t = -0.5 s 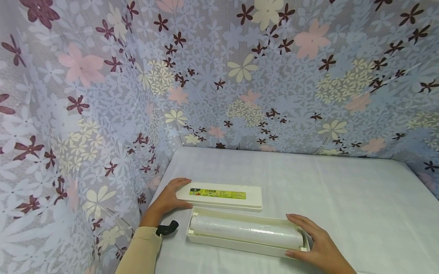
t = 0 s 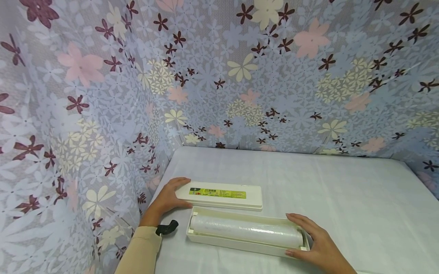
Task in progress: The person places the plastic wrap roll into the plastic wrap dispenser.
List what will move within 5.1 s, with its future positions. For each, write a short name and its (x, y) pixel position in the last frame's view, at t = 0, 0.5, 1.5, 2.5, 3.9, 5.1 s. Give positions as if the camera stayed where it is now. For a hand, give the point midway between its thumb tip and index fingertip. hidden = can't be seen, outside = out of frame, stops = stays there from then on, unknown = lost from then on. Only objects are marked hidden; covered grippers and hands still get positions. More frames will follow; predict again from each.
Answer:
white dispenser lid with green label: (219, 195) (221, 194) (223, 187) (235, 193) (241, 204) (246, 212)
left hand: (198, 192) (198, 192) (200, 186) (207, 190) (212, 200) (214, 207)

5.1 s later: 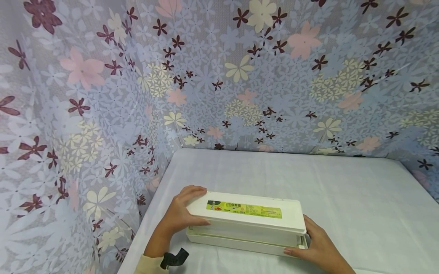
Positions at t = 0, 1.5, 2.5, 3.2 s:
white dispenser lid with green label: (246, 211) (248, 217) (251, 224) (250, 227)
left hand: (214, 206) (217, 212) (218, 216) (217, 215)
right hand: (289, 228) (295, 216) (297, 224) (295, 227)

